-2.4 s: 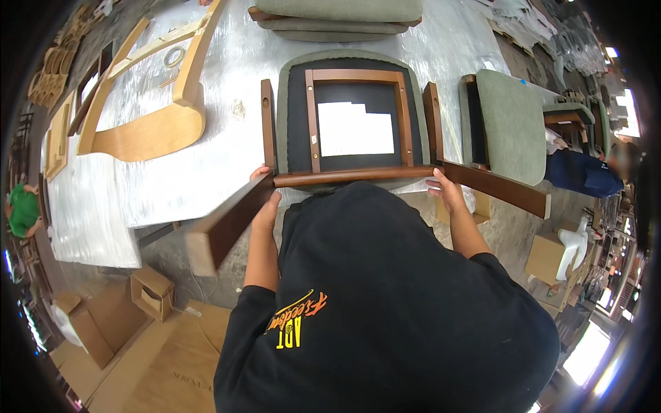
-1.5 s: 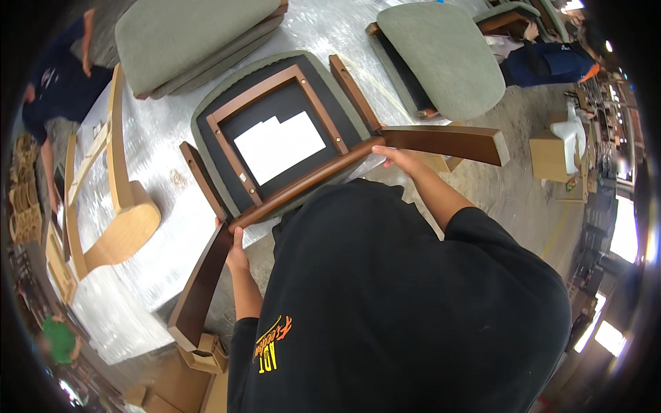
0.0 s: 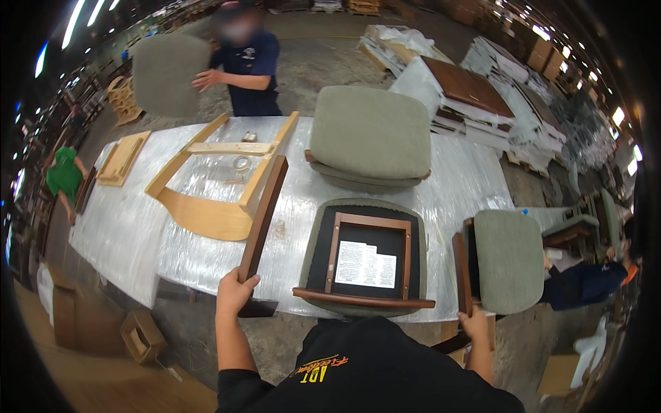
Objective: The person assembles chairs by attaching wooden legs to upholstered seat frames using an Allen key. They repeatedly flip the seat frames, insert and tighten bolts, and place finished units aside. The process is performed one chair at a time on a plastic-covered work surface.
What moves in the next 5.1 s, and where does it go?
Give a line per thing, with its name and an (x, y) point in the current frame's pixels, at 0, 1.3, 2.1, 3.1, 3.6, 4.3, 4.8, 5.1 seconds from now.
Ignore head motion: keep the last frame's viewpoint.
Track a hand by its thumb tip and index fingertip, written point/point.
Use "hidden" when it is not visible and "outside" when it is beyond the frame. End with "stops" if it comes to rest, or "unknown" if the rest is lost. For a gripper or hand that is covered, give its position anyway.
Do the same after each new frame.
dark wooden L-shaped chair leg: (260, 229) (281, 246) (315, 237) hidden hidden (281, 245) (279, 256) (296, 257)
dark wooden L-shaped chair leg: (464, 289) (439, 272) stops
green upholstered seat with wooden frame: (365, 258) (367, 261) (510, 257) stops
green upholstered seat with wooden frame: (370, 129) (370, 129) (370, 129) (367, 135) (371, 126) (363, 272) stops
small metal Allen key: hidden hidden (424, 242) (424, 242) (424, 242) (426, 242) (455, 247) (478, 252)
left hand: (258, 278)/(247, 276) (283, 275)/(275, 265) (481, 264)/(470, 270) (317, 125)/(304, 134) (272, 147)/(278, 146) (272, 283)/(278, 279) (276, 294)/(276, 299) (341, 256)/(342, 260)
right hand: (460, 315)/(471, 309) (394, 271)/(404, 288) (542, 267)/(549, 270) (421, 126)/(418, 136) (467, 144)/(456, 141) (425, 251)/(428, 251) (430, 245)/(430, 245) (477, 263)/(478, 257)

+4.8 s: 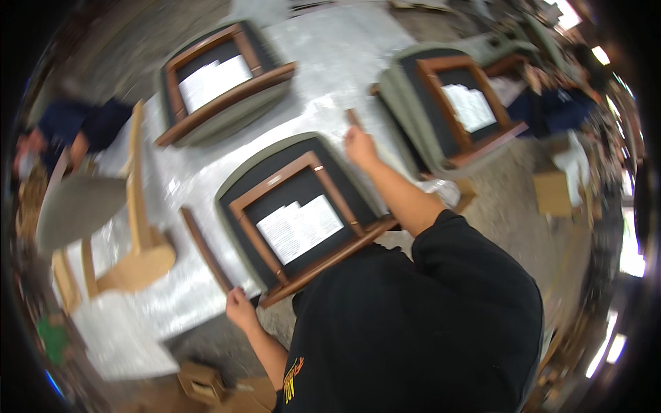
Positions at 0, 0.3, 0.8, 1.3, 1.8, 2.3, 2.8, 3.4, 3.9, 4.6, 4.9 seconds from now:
small metal Allen key: (376, 134) (407, 132) (487, 133) (494, 121) (448, 72) (486, 58) (491, 68) (517, 114) (507, 101) (326, 162) (317, 167)
left hand: (236, 289)/(240, 290) (257, 219)/(262, 220) (424, 158)/(422, 156) (456, 170)/(454, 154) (456, 175)/(457, 154) (456, 177)/(457, 155) (456, 175)/(456, 156) (455, 174)/(456, 155) (458, 180)/(449, 153) (275, 252)/(278, 249) (273, 234)/(271, 227)
right hand: (348, 137)/(349, 137) (412, 141)/(410, 134) (482, 142)/(479, 136) (486, 129)/(483, 123) (446, 71)/(440, 70) (483, 61)/(481, 59) (489, 68)/(486, 64) (518, 114)/(515, 111) (516, 109)/(517, 102) (328, 160)/(334, 157) (321, 160)/(328, 157)

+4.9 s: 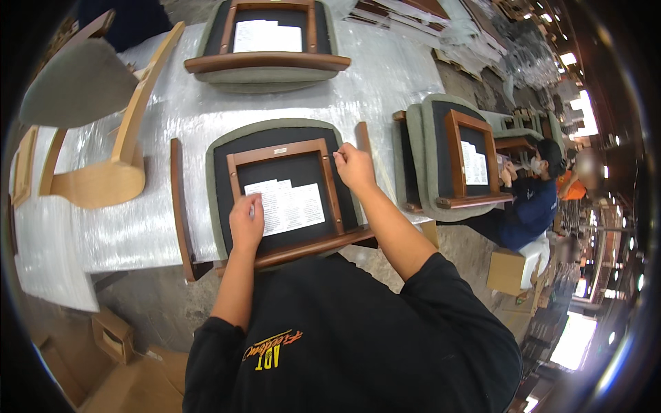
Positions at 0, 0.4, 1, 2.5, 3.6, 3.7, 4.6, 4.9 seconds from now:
small metal Allen key: (333, 155) (239, 169) (236, 171) (245, 143) (233, 146) (232, 146) (231, 150) (236, 144)
left hand: (258, 202)/(257, 196) (247, 183)/(230, 168) unknown
right hand: (334, 152)/(341, 153) (246, 168)/(251, 166) (239, 170)/(244, 166) (240, 151)/(259, 145) (228, 145)/(241, 156) (226, 147)/(241, 155) (228, 146)/(241, 156) (236, 149)/(249, 157)

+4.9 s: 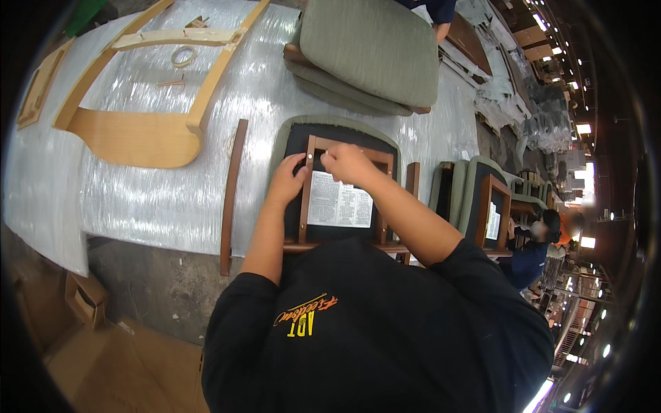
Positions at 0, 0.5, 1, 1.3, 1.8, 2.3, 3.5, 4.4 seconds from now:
small metal Allen key: (321, 152) (308, 222) (307, 227) (303, 226) (301, 225) (302, 225) (306, 223) hidden
left hand: (304, 170)/(301, 156) (278, 231)/(276, 217) (308, 226)/(269, 196) (309, 223)/(272, 197) (308, 223)/(272, 198) (309, 223)/(273, 197) (297, 217)/(304, 195) (309, 235)/(281, 193)
right hand: (323, 158)/(329, 168) (314, 220)/(320, 223) (312, 230)/(319, 229) (307, 223)/(313, 233) (316, 229)/(316, 226) (307, 223)/(317, 232) (320, 224)/(311, 221) (310, 235)/(310, 230)

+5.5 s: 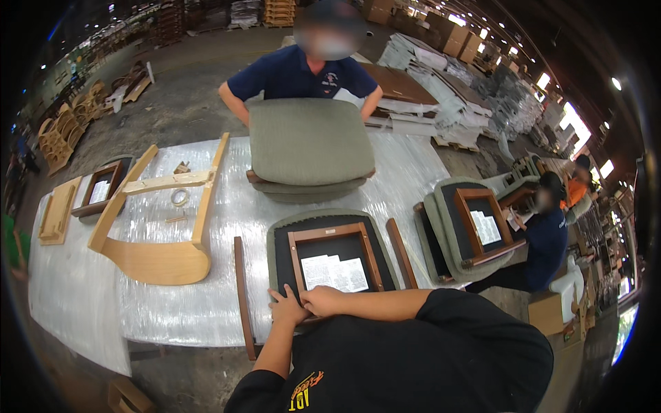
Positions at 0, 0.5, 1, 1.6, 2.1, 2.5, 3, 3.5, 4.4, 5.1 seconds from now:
small metal Allen key: hidden (309, 303) (308, 302) (305, 302) (307, 310) (344, 273) (379, 235) (367, 239) (368, 239) (373, 240)
left hand: (308, 307)/(283, 285) (310, 309)/(284, 285) (310, 308)/(283, 284) (312, 307)/(285, 286) (311, 310)/(286, 286) (312, 312)/(288, 286) (306, 317)/(282, 289) (347, 250)/(344, 228) (370, 242)/(370, 238) (369, 248)/(368, 217)
right hand: (306, 307)/(307, 305) (313, 301)/(315, 300) (314, 299)/(318, 298) (307, 301)/(305, 300) (306, 312)/(306, 309) (298, 300)/(300, 298) (380, 230)/(377, 237) (371, 236)/(371, 244) (368, 236)/(372, 237) (377, 237)/(377, 242)

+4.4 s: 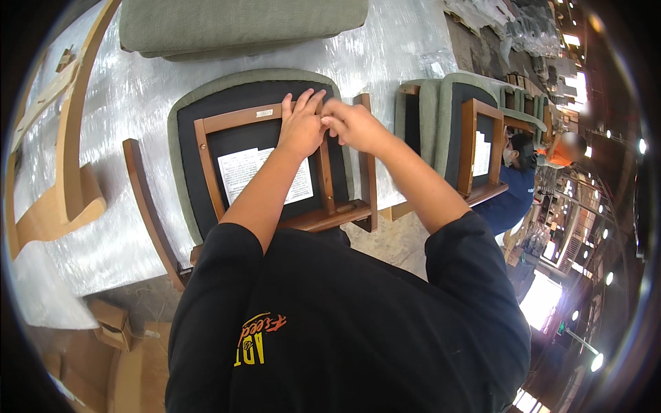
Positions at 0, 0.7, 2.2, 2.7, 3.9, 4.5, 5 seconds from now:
dark wooden L-shaped chair leg: (367, 165) (367, 165) (367, 165) (367, 165) (409, 142) hidden hidden
left hand: (327, 123)/(328, 115) (324, 131)/(331, 86) (315, 115)/(336, 85) (304, 118)/(329, 82) (298, 118)/(303, 88) (307, 113)/(305, 82) (307, 113)/(306, 83)
right hand: (325, 121)/(331, 120) (339, 118)/(337, 127) (342, 129)/(339, 126) (323, 119)/(330, 123) (406, 168)/(420, 159) unknown

